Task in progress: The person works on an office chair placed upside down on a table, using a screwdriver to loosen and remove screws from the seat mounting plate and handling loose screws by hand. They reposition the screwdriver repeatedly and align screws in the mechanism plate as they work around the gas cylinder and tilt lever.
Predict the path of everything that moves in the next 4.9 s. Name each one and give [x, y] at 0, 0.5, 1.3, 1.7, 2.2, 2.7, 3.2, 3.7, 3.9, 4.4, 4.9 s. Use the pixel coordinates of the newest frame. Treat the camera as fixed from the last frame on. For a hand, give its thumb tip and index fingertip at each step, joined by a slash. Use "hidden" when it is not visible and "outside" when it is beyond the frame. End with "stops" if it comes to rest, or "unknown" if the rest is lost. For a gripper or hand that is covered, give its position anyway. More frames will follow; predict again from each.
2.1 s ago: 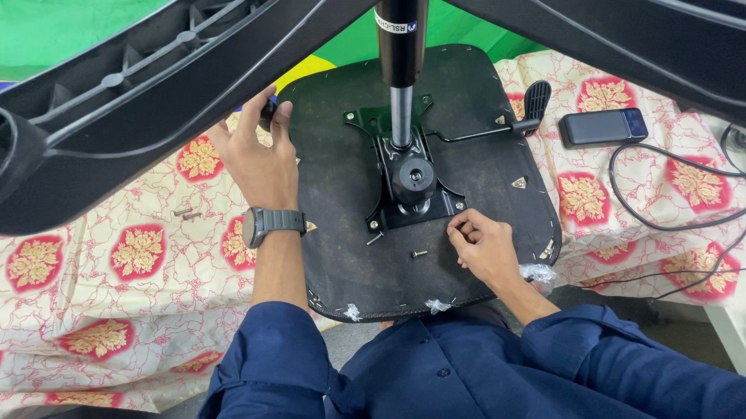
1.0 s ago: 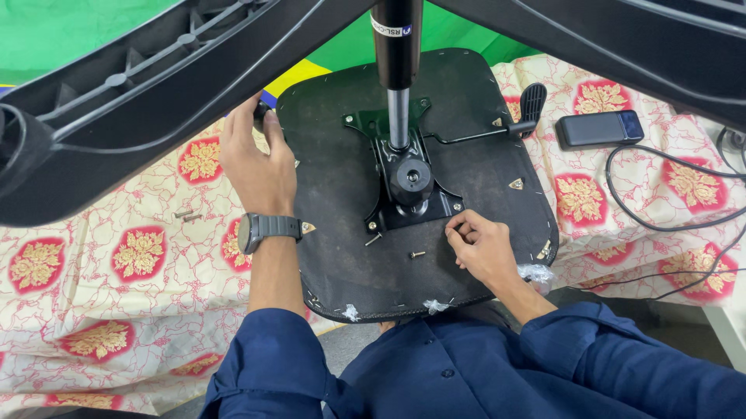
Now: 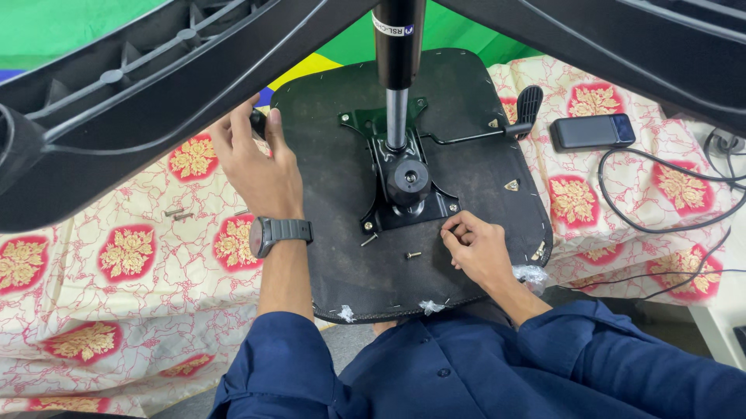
black-handled screwdriver: [259, 122] [267, 120] [264, 124] [271, 120] [268, 115] [264, 123] [264, 112] [266, 122] [257, 115] [262, 132] [272, 145]
left hand: [274, 113]/[256, 96] [264, 124]/[254, 93] [271, 119]/[260, 97] [272, 121]/[269, 91] [281, 105]/[274, 100] [277, 110]/[264, 92] [273, 110]/[260, 89] [264, 115]/[252, 85] [273, 111]/[259, 95] [260, 112]/[257, 99] [235, 127]/[231, 116]

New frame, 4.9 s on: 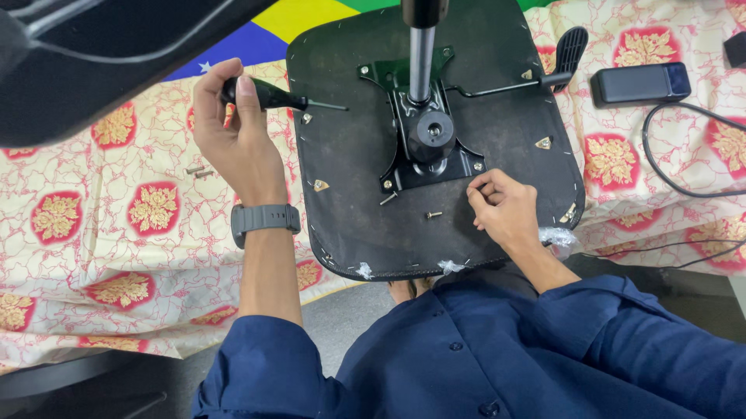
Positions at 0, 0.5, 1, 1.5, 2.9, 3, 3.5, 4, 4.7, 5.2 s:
black-handled screwdriver: [286, 99] [328, 159] [311, 175] [266, 190] [372, 197] [359, 198] [275, 292] [279, 301] [286, 291] [282, 271]
small metal screw: hidden [481, 173] [476, 169] [477, 166] [417, 196] [405, 199] [300, 229] [309, 242] hidden hidden
left hand: [246, 78]/[241, 66] [266, 149]/[273, 151] [245, 169]/[263, 171] [188, 184]/[215, 181] [408, 194]/[404, 193] [393, 196]/[387, 195] [292, 231]/[291, 230] [300, 242]/[300, 241] [311, 232]/[309, 234] [313, 243]/[311, 243]
right hand: [471, 189]/[473, 188] [491, 169]/[498, 161] [478, 173]/[489, 163] [477, 170]/[486, 167] [422, 186]/[425, 185] [418, 184]/[415, 189] [426, 181]/[423, 185] [448, 185]/[445, 185] [366, 239]/[368, 232] [373, 241]/[375, 237]

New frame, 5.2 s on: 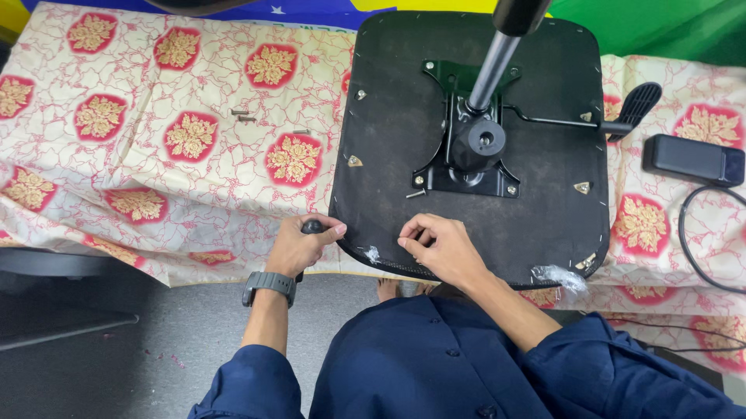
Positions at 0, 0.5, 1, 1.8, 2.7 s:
black-handled screwdriver: [305, 247] [309, 231] [311, 230] [278, 239] [289, 250]

